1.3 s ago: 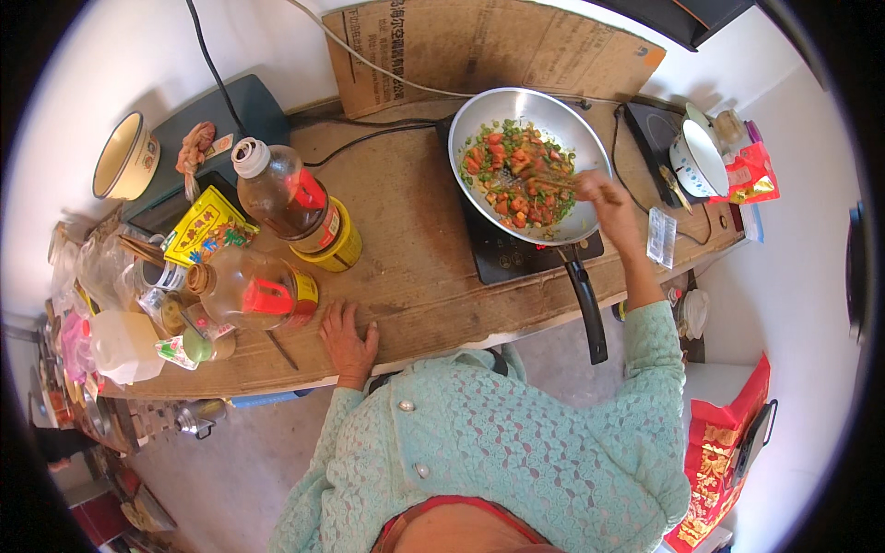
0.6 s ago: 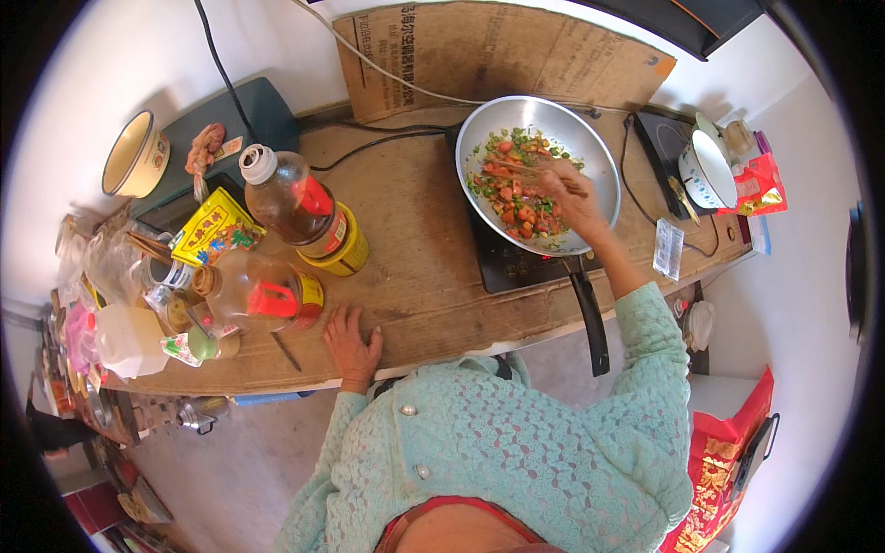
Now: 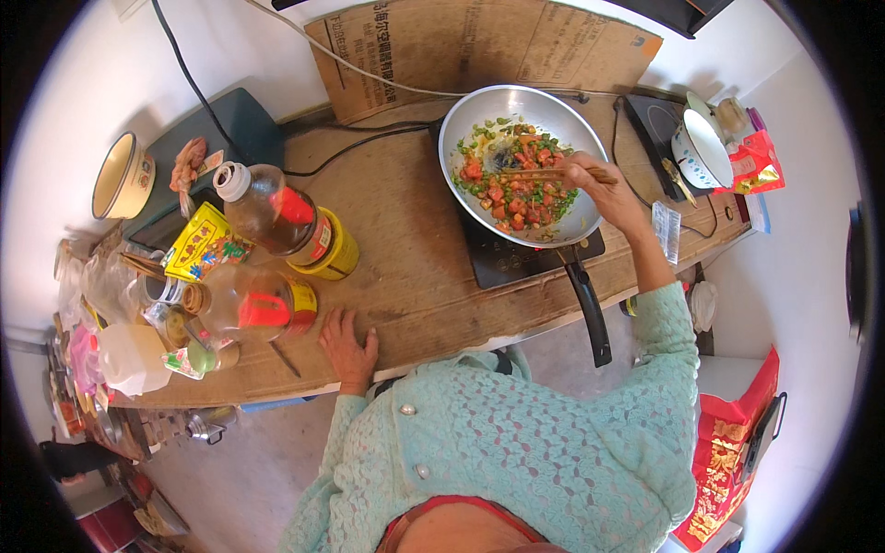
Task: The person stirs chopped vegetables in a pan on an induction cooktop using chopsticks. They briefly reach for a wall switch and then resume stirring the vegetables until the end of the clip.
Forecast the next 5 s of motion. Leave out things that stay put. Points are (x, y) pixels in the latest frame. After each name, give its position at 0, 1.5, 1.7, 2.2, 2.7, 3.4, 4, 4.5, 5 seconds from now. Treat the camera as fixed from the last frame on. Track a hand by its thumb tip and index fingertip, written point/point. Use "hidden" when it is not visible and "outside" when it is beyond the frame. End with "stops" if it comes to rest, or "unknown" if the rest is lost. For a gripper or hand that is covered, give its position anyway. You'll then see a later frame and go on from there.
pair of wooden chopsticks: (545, 174) (570, 173) (547, 204) (576, 222) (591, 203) (555, 138) (552, 140) (544, 164) (567, 166)
right hand: (570, 172)/(564, 179) (593, 180)/(588, 189) (578, 211)/(576, 217) (611, 226)/(606, 232) (612, 207)/(607, 213) (576, 139)/(573, 146) (584, 136)/(577, 137) (543, 158)/(541, 170) (594, 169)/(587, 170)

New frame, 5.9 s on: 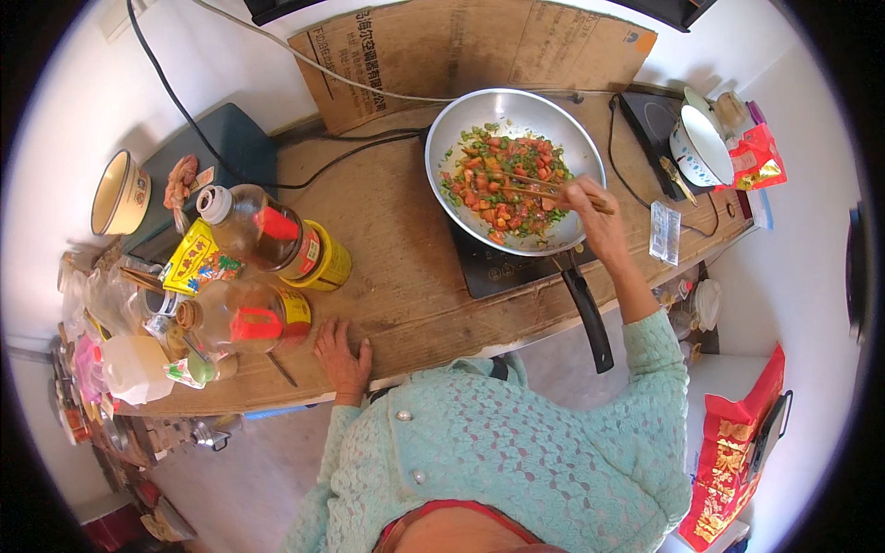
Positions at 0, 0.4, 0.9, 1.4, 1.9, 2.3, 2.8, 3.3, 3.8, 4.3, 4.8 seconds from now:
pair of wooden chopsticks: (548, 188) (549, 161) (545, 200) (585, 189) (518, 148) (591, 181) (483, 189) (512, 217) (505, 229) stops
right hand: (569, 188)/(561, 198) (583, 155)/(572, 167) (562, 212)/(562, 211) (614, 180)/(606, 190) (536, 142)/(527, 153) (617, 173)/(610, 187) (507, 202)/(510, 207) (526, 226)/(516, 226) (520, 171)/(512, 168) outside unknown

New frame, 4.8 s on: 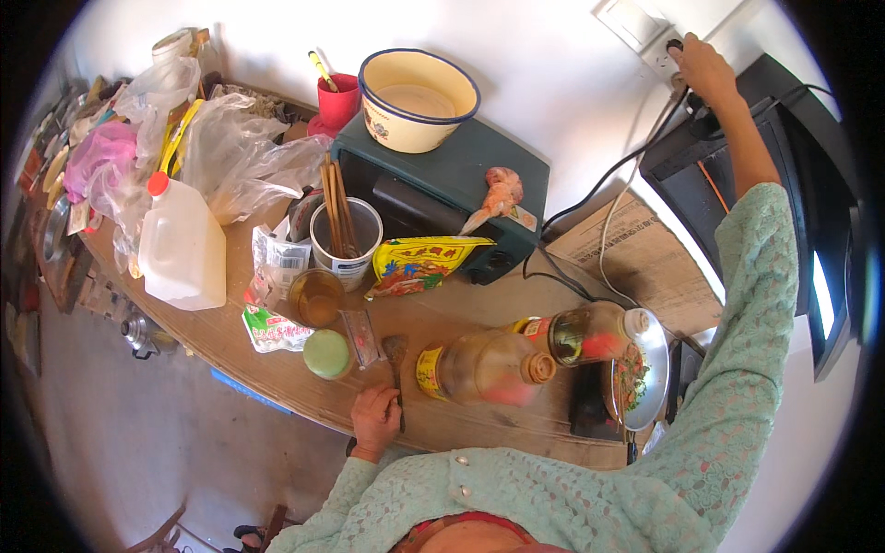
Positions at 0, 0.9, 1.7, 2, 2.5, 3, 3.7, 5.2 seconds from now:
black power plug with cord: (675, 48) (674, 56) (535, 122) (517, 164) stops
left hand: (393, 400)/(394, 392) (399, 401)/(399, 393) (399, 400)/(399, 392) (398, 403)/(398, 392) (393, 401)/(394, 389) (375, 389)/(373, 378) (366, 384)/(365, 370) (394, 385)/(381, 360)
right hand: (675, 48)/(688, 50) (679, 57)/(681, 59) (552, 130)/(559, 146) (501, 160)/(532, 177) (559, 169)/(572, 184) (721, 346)/(719, 334) (702, 461)/(697, 455) unknown

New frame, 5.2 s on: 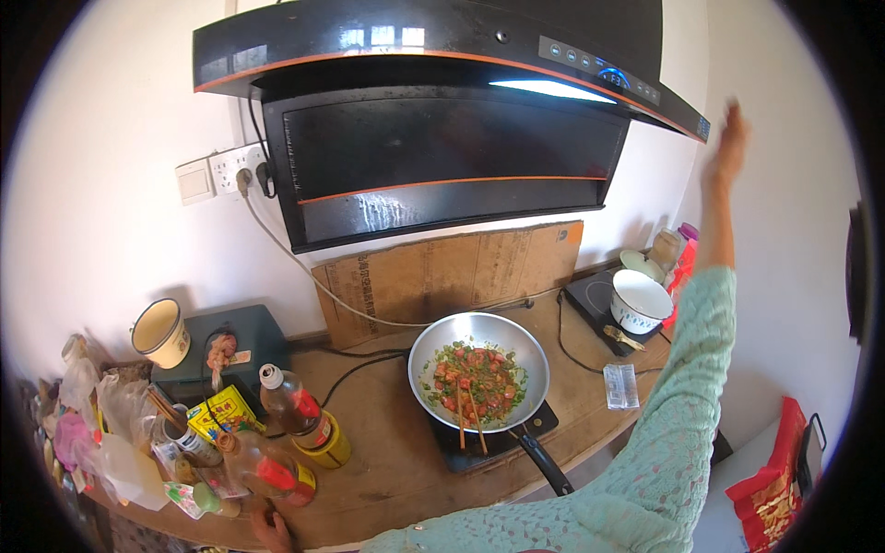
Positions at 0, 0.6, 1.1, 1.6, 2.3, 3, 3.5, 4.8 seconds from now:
right hand: (737, 121)/(736, 103) (508, 350)/(483, 343) (761, 268)/(755, 261) (283, 461)/(248, 437) (627, 410)/(593, 436) (607, 418)/(581, 420) (602, 454)/(583, 449) (461, 480)/(451, 474)

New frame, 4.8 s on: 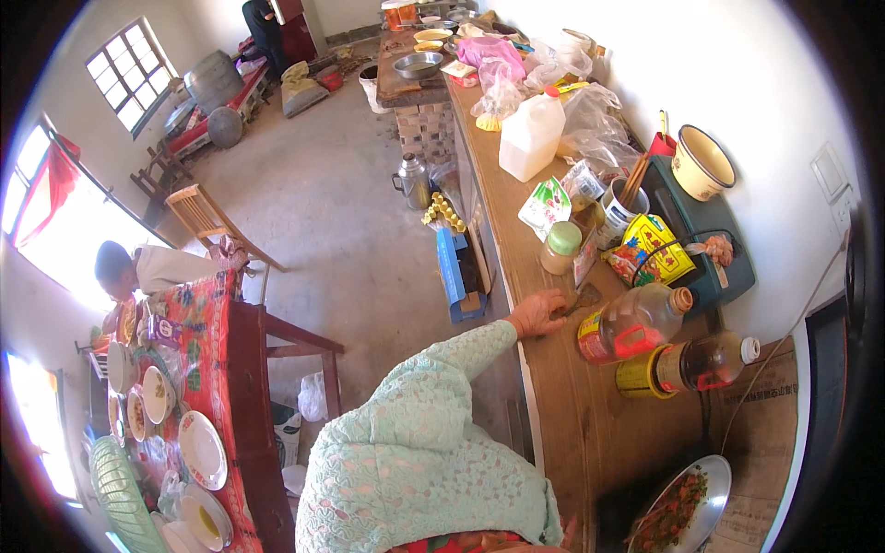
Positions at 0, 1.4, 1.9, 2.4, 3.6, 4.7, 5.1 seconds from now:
pair of wooden chopsticks: (645, 518) (645, 518) (645, 518) (654, 515) outside outside outside
silver frying pan with black handle: (682, 509) (682, 509) (682, 509) (682, 509) (682, 509) (674, 525) (678, 521)
left hand: (563, 320)/(563, 308) (551, 398)/(553, 397) (550, 468)/(554, 466) (538, 481)/(541, 477) (565, 539)/(570, 537) outside outside
right hand: (576, 504)/(579, 490) outside outside (623, 530)/(635, 516) outside outside outside

